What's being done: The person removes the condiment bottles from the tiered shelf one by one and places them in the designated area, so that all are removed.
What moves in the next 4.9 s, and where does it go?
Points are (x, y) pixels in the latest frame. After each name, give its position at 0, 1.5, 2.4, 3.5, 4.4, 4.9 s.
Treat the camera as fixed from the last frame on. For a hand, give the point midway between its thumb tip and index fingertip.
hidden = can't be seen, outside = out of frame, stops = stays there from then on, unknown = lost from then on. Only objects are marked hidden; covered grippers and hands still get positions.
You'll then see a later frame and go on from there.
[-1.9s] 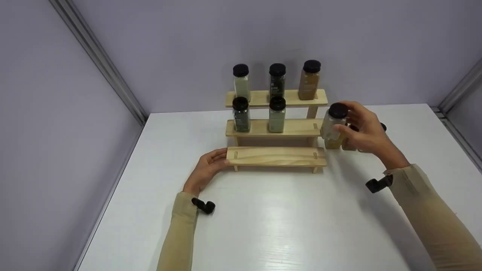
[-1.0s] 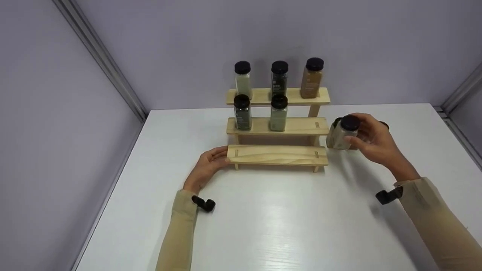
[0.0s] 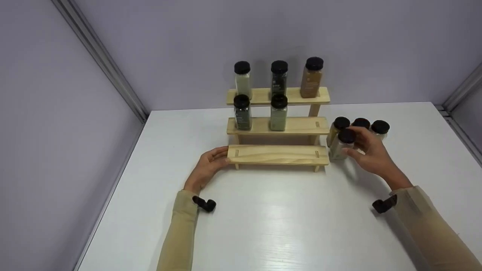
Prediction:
right hand: (343, 139) (341, 142) (344, 131) (301, 113) (285, 109) (279, 107)

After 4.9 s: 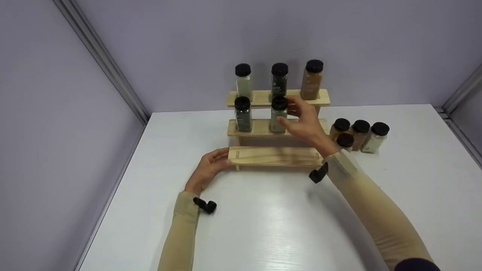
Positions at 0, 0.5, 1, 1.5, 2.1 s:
pale green spice bottle with black cap: (279, 115) (279, 117) (289, 119) (308, 120) (328, 119)
right hand: (279, 109) (280, 110) (290, 114) (307, 114) (328, 112)

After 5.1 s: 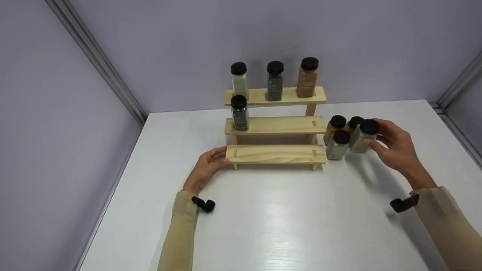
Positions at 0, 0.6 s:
pale green spice bottle with black cap: (364, 136) (358, 145)

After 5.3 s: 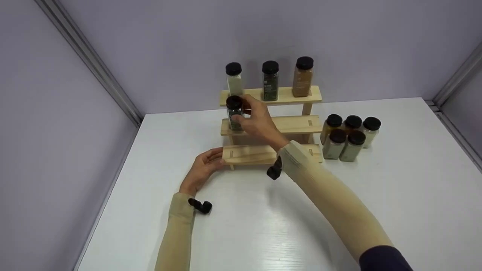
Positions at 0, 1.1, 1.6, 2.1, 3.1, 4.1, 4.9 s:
dark green herb bottle with black cap: (235, 114) (255, 110) (268, 112) (289, 113) (323, 106) (359, 110) (378, 118)
right hand: (234, 108) (253, 104) (268, 107) (288, 108) (322, 101) (359, 105) (379, 113)

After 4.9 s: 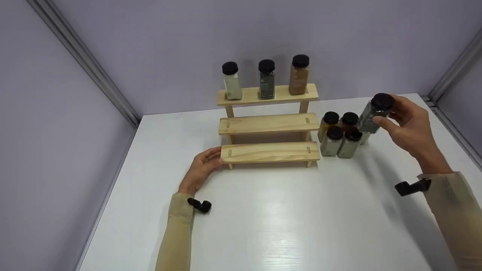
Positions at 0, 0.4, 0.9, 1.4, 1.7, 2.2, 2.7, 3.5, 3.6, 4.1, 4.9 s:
dark green herb bottle with black cap: (374, 114) (381, 120) (377, 129) (372, 137) (370, 140) (365, 144) stops
right hand: (375, 109) (381, 115) (379, 123) (375, 132) (373, 136) (369, 140) (368, 140) (372, 132) (373, 129) (359, 116) (324, 89)

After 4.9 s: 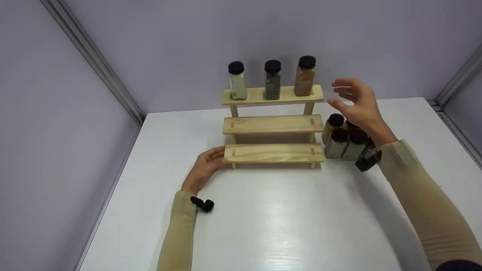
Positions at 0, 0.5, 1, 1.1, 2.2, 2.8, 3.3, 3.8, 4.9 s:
orange-brown spice bottle with black cap: (304, 76) (304, 76) (304, 76) (305, 76) (310, 81) (316, 93) (323, 103) (332, 113) (341, 130)
right hand: (330, 91) (312, 77) (302, 75) (302, 75) (308, 80) (314, 92) (320, 102) (329, 111) (339, 128)

